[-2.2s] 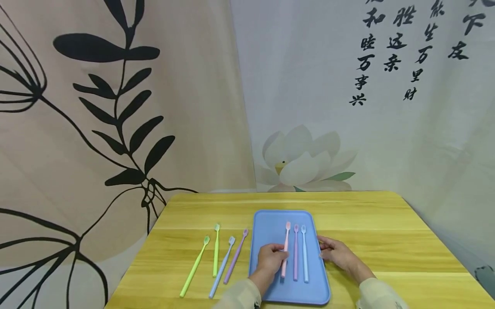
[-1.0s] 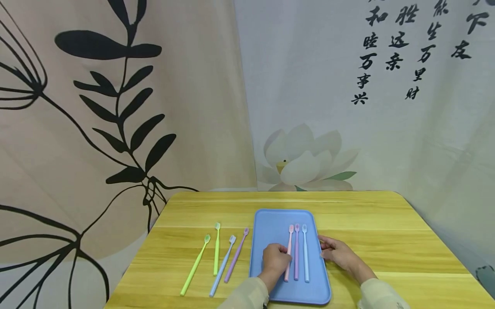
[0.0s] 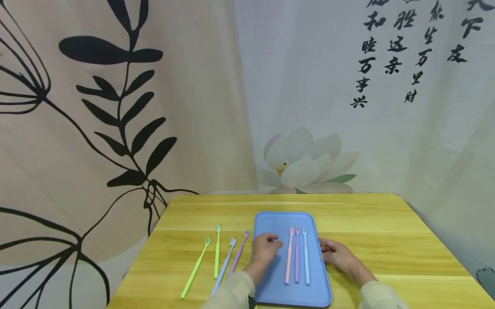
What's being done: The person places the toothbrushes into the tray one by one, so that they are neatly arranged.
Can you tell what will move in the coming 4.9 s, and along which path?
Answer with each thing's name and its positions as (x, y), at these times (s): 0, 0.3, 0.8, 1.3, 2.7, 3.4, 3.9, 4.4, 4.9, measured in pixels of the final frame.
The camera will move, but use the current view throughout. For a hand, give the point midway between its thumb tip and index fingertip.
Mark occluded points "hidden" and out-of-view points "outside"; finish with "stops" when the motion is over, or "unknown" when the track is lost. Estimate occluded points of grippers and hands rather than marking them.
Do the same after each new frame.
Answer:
left hand: (276, 241) (270, 236) (253, 229) (235, 226) (190, 251) (194, 260) stops

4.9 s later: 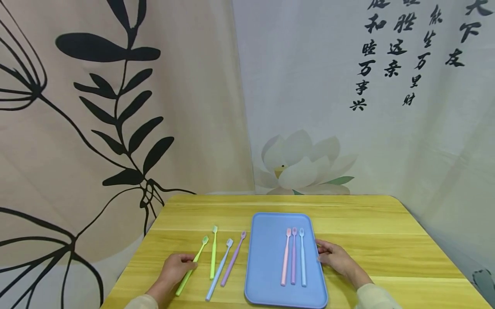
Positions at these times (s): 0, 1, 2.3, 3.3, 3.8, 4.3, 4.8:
green toothbrush: (193, 265) (189, 265) (225, 242) (255, 245) (267, 250) (276, 256) (279, 260)
left hand: (192, 262) (187, 260) (222, 237) (253, 239) (265, 244) (274, 250) (277, 254)

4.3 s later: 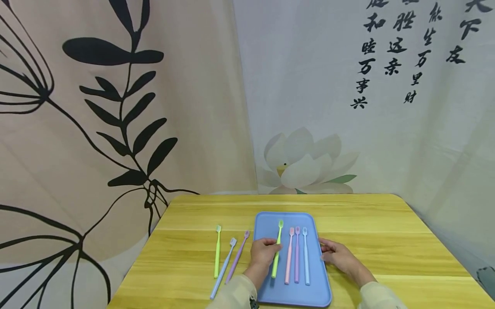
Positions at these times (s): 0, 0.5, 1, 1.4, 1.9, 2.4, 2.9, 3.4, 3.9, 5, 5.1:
left hand: (275, 244) (278, 247) (280, 251) (279, 252) (278, 248) (271, 239) (262, 232) (250, 228) (236, 228) (207, 229) (206, 230)

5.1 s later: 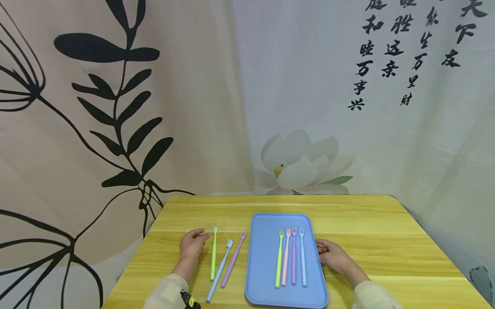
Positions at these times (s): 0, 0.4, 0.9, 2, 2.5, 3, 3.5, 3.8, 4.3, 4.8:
green toothbrush: (213, 254) (213, 254) (213, 254) (214, 253) (214, 253) (213, 252) (212, 247) (209, 243) (214, 237) (222, 235)
left hand: (202, 232) (202, 236) (207, 242) (210, 249) (210, 249) (209, 249) (207, 243) (205, 239) (210, 232) (219, 230)

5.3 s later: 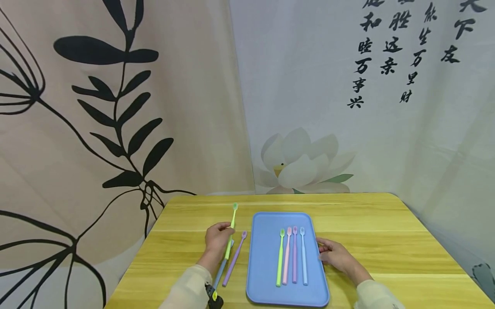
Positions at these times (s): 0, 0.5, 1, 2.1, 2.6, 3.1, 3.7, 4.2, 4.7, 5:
green toothbrush: (231, 233) (240, 233) (249, 235) (271, 248) (273, 252) stops
left hand: (229, 227) (238, 228) (247, 231) (268, 244) (270, 247) (271, 249) (270, 250) (267, 249) (264, 243) (257, 237)

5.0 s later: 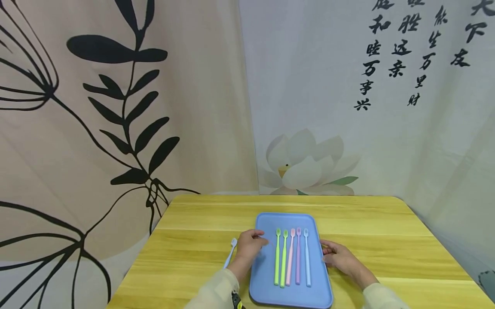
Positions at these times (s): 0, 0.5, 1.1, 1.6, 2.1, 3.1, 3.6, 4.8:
light blue toothbrush: (228, 258) (228, 258) (228, 258) (228, 258) (225, 268) (225, 269) (225, 267) (222, 259)
left hand: (261, 237) (244, 234) (224, 241) (218, 255) (220, 260) (221, 265) (222, 265) (219, 256)

